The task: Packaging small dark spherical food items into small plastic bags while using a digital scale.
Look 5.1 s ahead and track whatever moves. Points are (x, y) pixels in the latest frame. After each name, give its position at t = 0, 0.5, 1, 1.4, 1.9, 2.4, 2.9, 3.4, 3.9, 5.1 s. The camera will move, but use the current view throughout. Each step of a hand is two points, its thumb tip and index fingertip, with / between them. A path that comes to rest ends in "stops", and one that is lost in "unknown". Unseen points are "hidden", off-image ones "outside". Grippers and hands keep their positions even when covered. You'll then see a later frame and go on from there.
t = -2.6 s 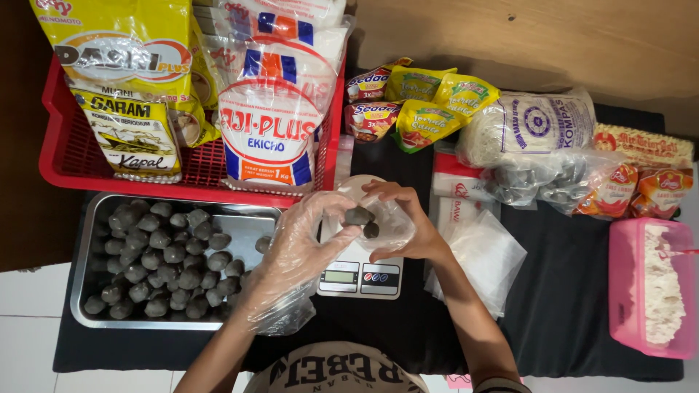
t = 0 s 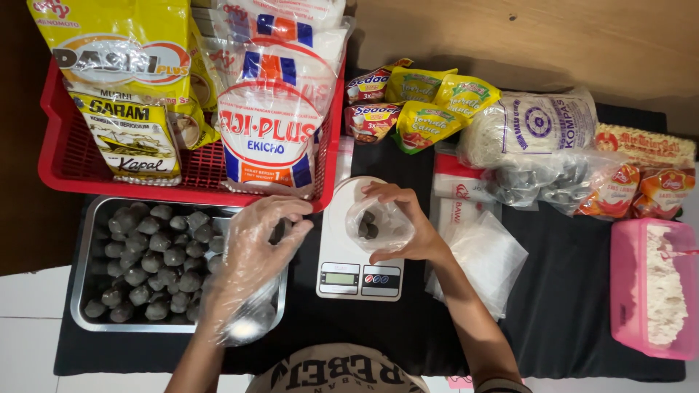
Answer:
dark round food ball: (217, 243) hidden hidden hidden hidden hidden hidden hidden hidden (255, 231)
left hand: (312, 224)/(315, 209) (270, 222)/(267, 210) (239, 227)/(233, 217) (236, 232)/(223, 216) (235, 245)/(226, 223) (233, 255)/(223, 234) (231, 253)/(222, 238) (225, 257)/(218, 243) (236, 250)/(216, 236) (260, 239)/(267, 219)
right hand: (369, 263)/(381, 203) (369, 265)/(380, 203) (369, 265)/(380, 204) (370, 265)/(380, 204) (369, 265)/(380, 205) (369, 265)/(380, 205) (370, 267)/(380, 206) (364, 270)/(374, 218) (365, 266)/(376, 215) (370, 262)/(382, 206)

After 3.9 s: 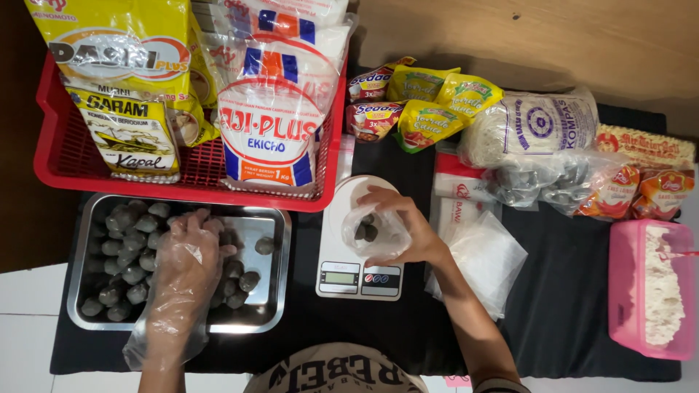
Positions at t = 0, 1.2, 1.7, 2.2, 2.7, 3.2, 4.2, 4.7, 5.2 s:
small clear plastic bag: (375, 231) (378, 225) (381, 225) (384, 226) (386, 226) (389, 228) (391, 229) (380, 227) (380, 227)
dark round food ball: hidden (254, 229) (306, 220) (353, 223) (372, 227) (378, 229) hidden hidden hidden
left hand: (235, 248)/(215, 234) (260, 237)/(267, 217) (309, 231)/(304, 205) (353, 233)/(360, 207) (374, 239)/(379, 209) (381, 243)/(385, 210) (376, 236)/(379, 223) (345, 237)/(347, 226) (297, 247)/(278, 259)

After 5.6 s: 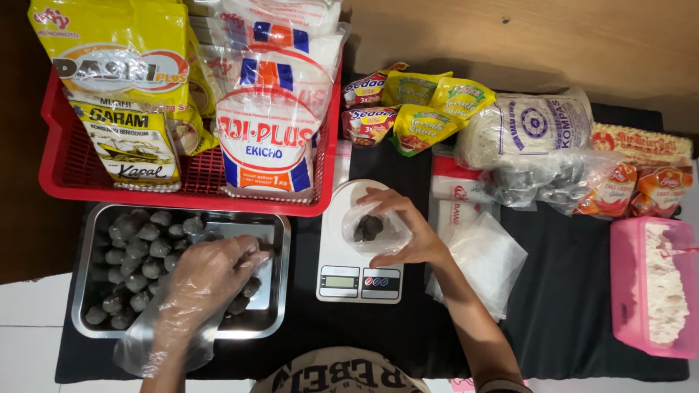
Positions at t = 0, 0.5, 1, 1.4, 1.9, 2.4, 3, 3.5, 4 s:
small clear plastic bag: (376, 229) (377, 229) (375, 229) (375, 229) (375, 229) (372, 235) (368, 251) (371, 244) (374, 231)
left hand: (262, 258)/(250, 251) (242, 267)/(238, 242) (240, 287)/(227, 262) (235, 284)/(221, 275) (231, 290)/(218, 280) (226, 293)/(221, 283) (225, 331)/(235, 280) (234, 313)/(239, 267) (236, 309)/(238, 267)
right hand: (371, 268)/(378, 215) (372, 268)/(378, 216) (371, 268)/(376, 216) (370, 268)/(376, 215) (370, 268)/(376, 215) (370, 270)/(375, 223) (364, 277)/(367, 244) (369, 269)/(372, 236) (381, 250)/(378, 214)

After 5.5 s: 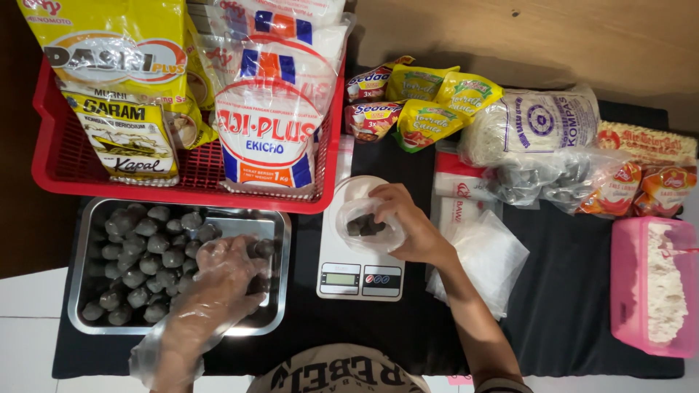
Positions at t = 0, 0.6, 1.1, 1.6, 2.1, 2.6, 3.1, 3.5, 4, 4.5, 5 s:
small clear plastic bag: (369, 226) (377, 223) (377, 223) (376, 223) (376, 223) (376, 224) (377, 229) (367, 240) (378, 223) (386, 224) (388, 225)
dark round food ball: hidden hidden hidden (260, 233) (282, 228) (315, 223) (320, 226) (320, 228) (336, 223) (372, 220) hidden
left hand: (256, 299)/(262, 267) (259, 286)/(258, 253) (270, 262)/(264, 241) (264, 245)/(262, 225) (288, 239)/(297, 212) (318, 234)/(328, 204) (334, 236)/(337, 203) (332, 236)/(336, 207) (344, 233)/(345, 204) (369, 230)/(380, 199) (371, 230)/(369, 215)
right hand: (381, 247)/(379, 223) (381, 245)/(385, 213) (376, 246)/(386, 215) (375, 245)/(386, 215) (376, 245)/(386, 214) (376, 247)/(386, 214) (376, 252)/(386, 221) (365, 257)/(371, 232) (377, 248)/(386, 211) stops

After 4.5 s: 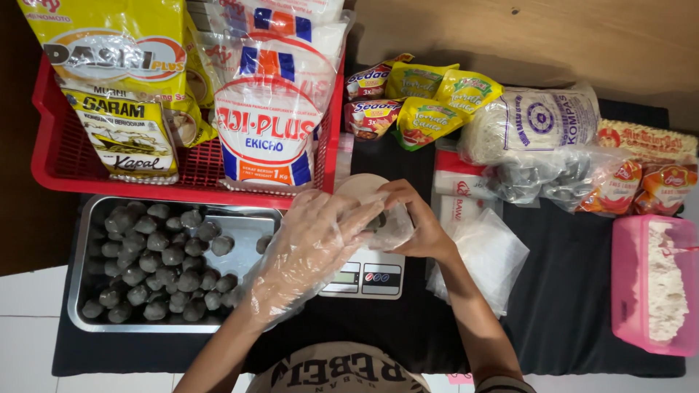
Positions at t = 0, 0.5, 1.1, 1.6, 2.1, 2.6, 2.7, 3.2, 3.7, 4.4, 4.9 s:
left hand: (371, 230)/(382, 199) (373, 230)/(371, 215) (358, 232)/(360, 215) (335, 230)/(332, 213) (296, 232)/(292, 217) (281, 255)/(275, 241) (279, 258)/(272, 242) (276, 271)/(268, 247) (278, 262)/(270, 241) (267, 246)/(273, 226) (258, 245)/(272, 221)

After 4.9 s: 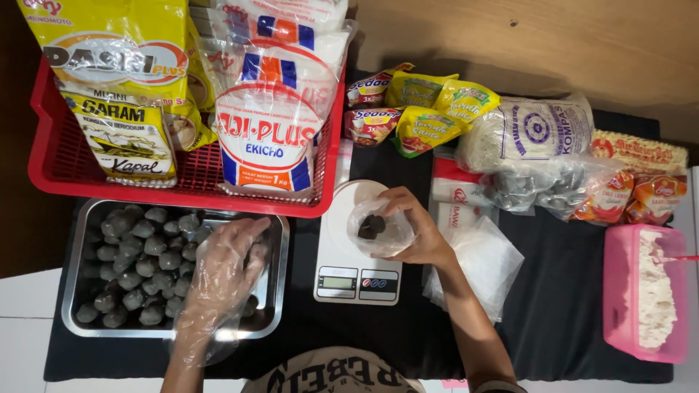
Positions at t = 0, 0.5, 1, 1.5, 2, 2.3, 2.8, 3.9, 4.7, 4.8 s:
dark round food ball: (260, 237) (276, 234) (296, 230) (319, 225) (356, 224) (370, 226) hidden hidden hidden hidden
left hand: (257, 247)/(272, 223) (264, 244)/(275, 224) (277, 239)/(293, 219) (322, 230)/(334, 210) (355, 229)/(370, 208) (370, 233)/(382, 211) (382, 232)/(386, 212) (374, 237)/(378, 216) (342, 237)/(347, 217) (338, 238)/(342, 218)

